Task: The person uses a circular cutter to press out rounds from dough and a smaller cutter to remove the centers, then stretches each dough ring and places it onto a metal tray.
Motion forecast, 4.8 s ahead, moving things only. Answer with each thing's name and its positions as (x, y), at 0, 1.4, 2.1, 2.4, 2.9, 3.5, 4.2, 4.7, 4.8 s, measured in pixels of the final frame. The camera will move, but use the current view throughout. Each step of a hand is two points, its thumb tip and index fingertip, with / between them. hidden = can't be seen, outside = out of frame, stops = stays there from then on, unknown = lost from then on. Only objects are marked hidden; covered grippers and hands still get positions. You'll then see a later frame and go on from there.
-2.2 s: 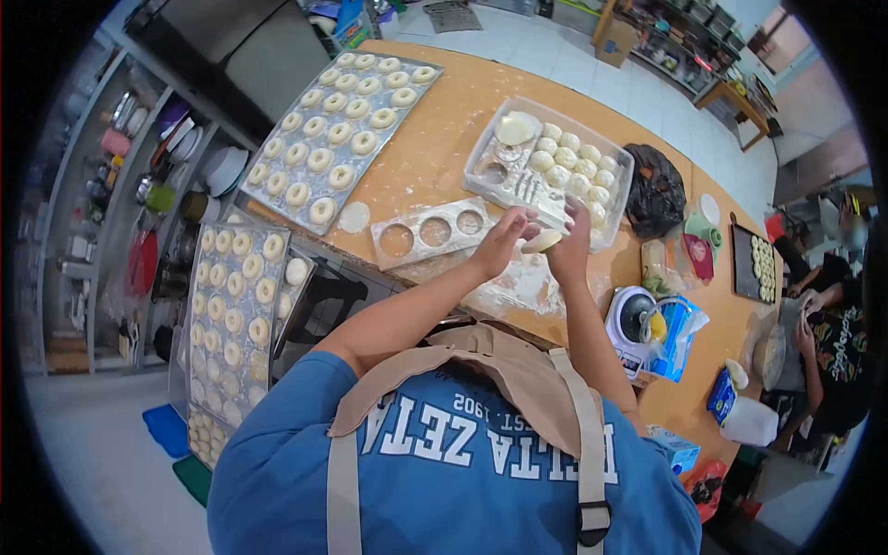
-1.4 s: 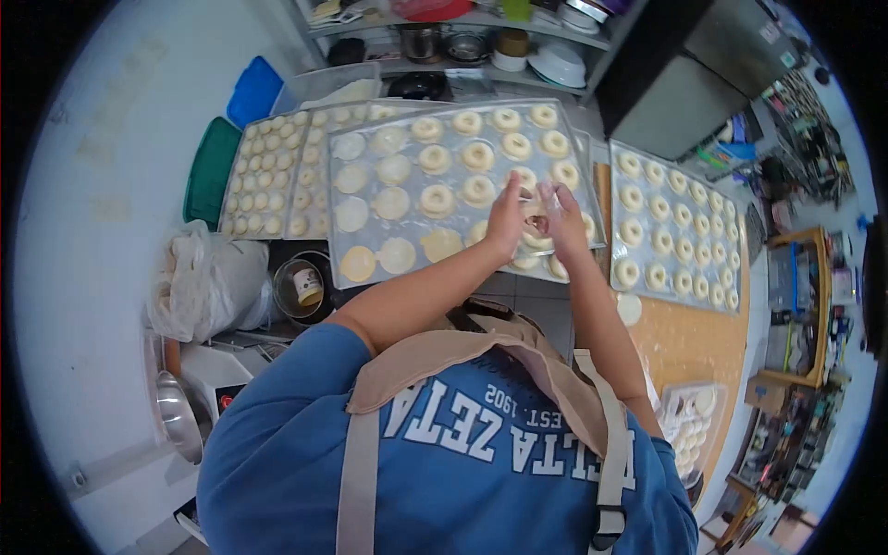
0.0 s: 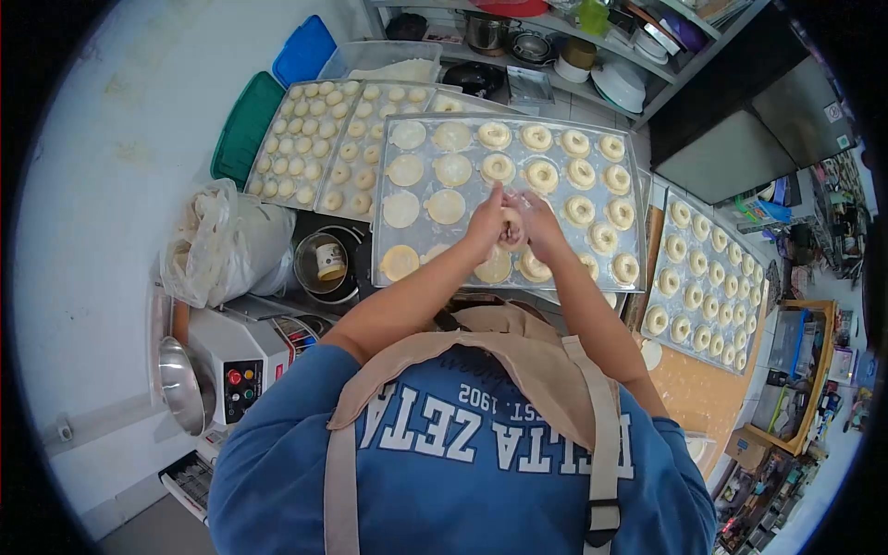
pale dough ring: (511, 225) (505, 212) (508, 214) (508, 216) (498, 251) (493, 263) stops
left hand: (494, 183)/(515, 204) (471, 175)/(509, 194) (484, 178)/(514, 195) (485, 180)/(513, 199) (483, 208)/(500, 226) (482, 228)/(485, 239) (476, 275)/(489, 258) (486, 274)/(495, 245) (491, 292)/(502, 256)
right hand: (510, 199)/(509, 194) (520, 181)/(514, 188) (517, 180)/(511, 190) (518, 186)/(511, 193) (501, 225)/(499, 227) (501, 248)/(504, 244) (509, 270)/(498, 258) (517, 268)/(508, 247) (536, 259)/(535, 236)

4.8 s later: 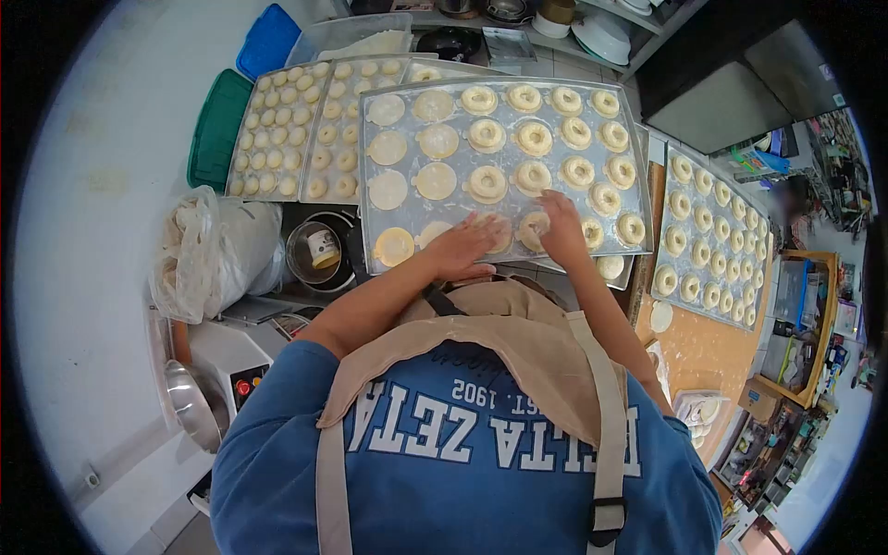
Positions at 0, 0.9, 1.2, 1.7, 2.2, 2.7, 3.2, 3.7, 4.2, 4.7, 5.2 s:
round piece of pale dough: hidden hidden hidden (683, 452) (685, 454) (677, 467) (630, 448) stops
white three-hole dough mold plate: hidden (651, 389) (651, 389) (651, 389) (652, 392) (636, 424) (626, 443) stops
small round dough cutter with knob: hidden hidden (611, 484) (611, 484) (611, 484) (611, 484) (611, 484) (623, 489) (634, 448) stops
left hand: (493, 269)/(502, 228) (482, 264)/(495, 225) (492, 250)/(500, 214) (615, 337)/(643, 315) (627, 386)/(667, 368) (626, 408)/(655, 407) (623, 424)/(648, 430) stops
right hand: (538, 229)/(534, 205) (533, 247)/(525, 214) (630, 300)/(640, 281) (663, 469)/(669, 468) (672, 447)/(678, 444) (670, 465)/(676, 460) (629, 450)/(634, 446) (620, 495)/(628, 490) (632, 458)/(637, 451) stops

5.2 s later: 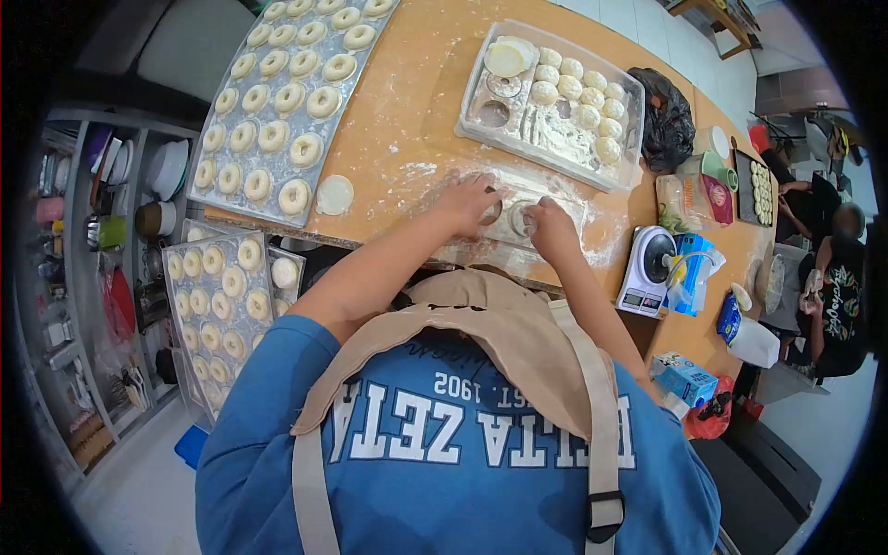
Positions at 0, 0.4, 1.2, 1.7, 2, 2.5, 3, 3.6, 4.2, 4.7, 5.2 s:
round piece of pale dough: (524, 220) (524, 220) (524, 220) (524, 220) (524, 220) (524, 220) (524, 220) (524, 220) (520, 225) (303, 261) (217, 416)
white three-hole dough mold plate: (523, 218) (523, 217) (524, 216) (524, 217) (526, 219) (524, 220) (525, 220) (490, 196) (438, 199) (382, 278) hidden
small round dough cutter with knob: (524, 218) (523, 217) (525, 216) (524, 217) (582, 210) (598, 227) (598, 227) (598, 227) (598, 227) hidden hidden
left hand: (477, 235)/(508, 192) (475, 235)/(508, 191) (474, 238)/(509, 191) (475, 238)/(507, 190) (474, 239)/(508, 193) (474, 237)/(509, 191) (476, 236)/(509, 191) (447, 240)/(445, 183) (421, 245)/(397, 191) (314, 270)/(294, 247) (222, 417)/(215, 412)
right hand: (537, 223)/(527, 215) (533, 224)/(522, 215) (539, 221)/(529, 212) (533, 224)/(524, 219) (586, 214)/(585, 203) (549, 229)/(540, 207) (535, 228)/(529, 209) (588, 201)/(587, 192) (533, 221)/(529, 211) (310, 266)/(303, 248) (220, 416)/(203, 409)

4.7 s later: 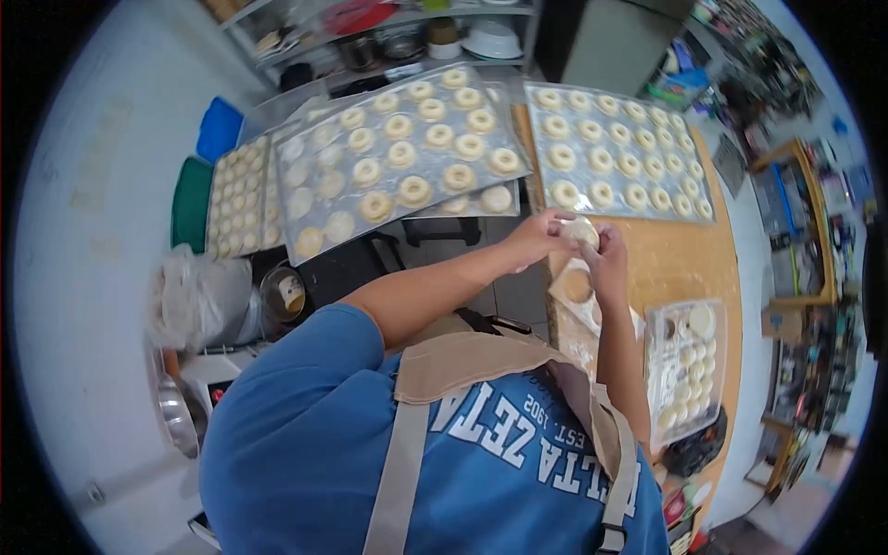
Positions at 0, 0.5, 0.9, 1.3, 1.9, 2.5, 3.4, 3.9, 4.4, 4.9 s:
round piece of pale dough: (579, 234) (346, 145) (302, 150) (301, 159) (307, 159) (308, 154) (313, 145) (317, 145) (313, 144) (311, 139)
left hand: (574, 246)/(574, 220) (349, 153)/(347, 143) (302, 156)/(287, 153) (280, 152)/(294, 148) (278, 160)/(301, 156) (275, 155)/(299, 150) (279, 150)/(307, 141) (285, 141)/(312, 136) stops
right hand: (577, 241)/(590, 233) (349, 149)/(354, 128) (310, 156)/(310, 134) (303, 156)/(295, 118) (310, 160)/(303, 143) (299, 137)/(304, 143) (305, 120)/(308, 133) (310, 119)/(310, 131) (305, 124)/(305, 131) (302, 118)/(304, 126)

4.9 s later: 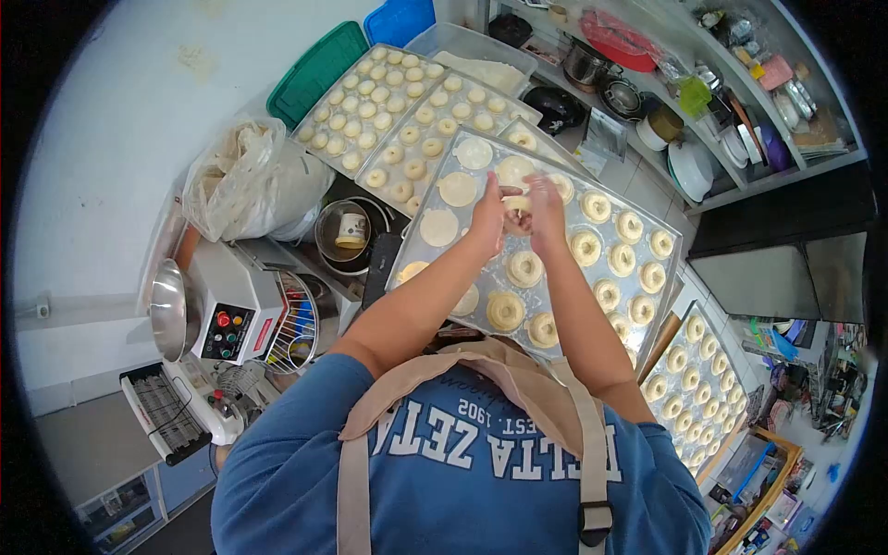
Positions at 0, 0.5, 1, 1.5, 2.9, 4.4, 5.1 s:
round piece of pale dough: (516, 210) (520, 201) (520, 213) (511, 215) (520, 165) (533, 182) hidden
left hand: (489, 173)/(520, 194) (486, 171)/(521, 182) (508, 178)/(522, 198) (497, 180)/(514, 200) (511, 138)/(509, 153) (516, 296)/(540, 257) (562, 480)/(600, 483)
right hand: (529, 178)/(521, 182) (543, 172)/(532, 175) (529, 175)/(520, 182) (513, 180)/(507, 189) (527, 157)/(534, 158) (549, 358)/(558, 342) outside

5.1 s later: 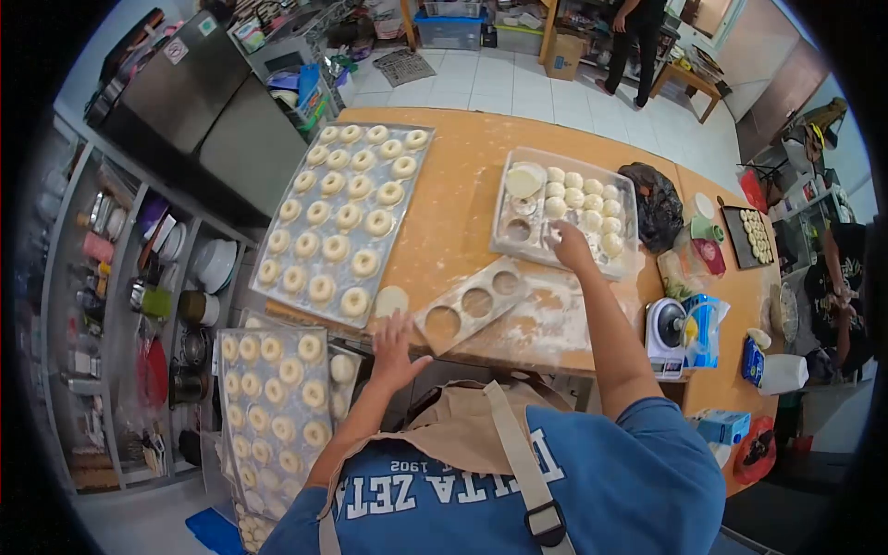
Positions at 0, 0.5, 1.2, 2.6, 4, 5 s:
pale dough ball: (555, 175) (555, 171) (571, 219) (544, 313) stops
white three-hole dough mold plate: (473, 304) (477, 302) (529, 308) (546, 315) stops
small round dough cutter with knob: hidden hidden (610, 302) (551, 310) stops
left hand: (428, 360)/(409, 315) (460, 344)/(450, 295) (492, 331)/(505, 289) (510, 331)/(534, 296) stops
right hand: (546, 238)/(552, 224) (558, 175)/(561, 171) (571, 223)/(567, 212) (560, 319)/(552, 311) stops

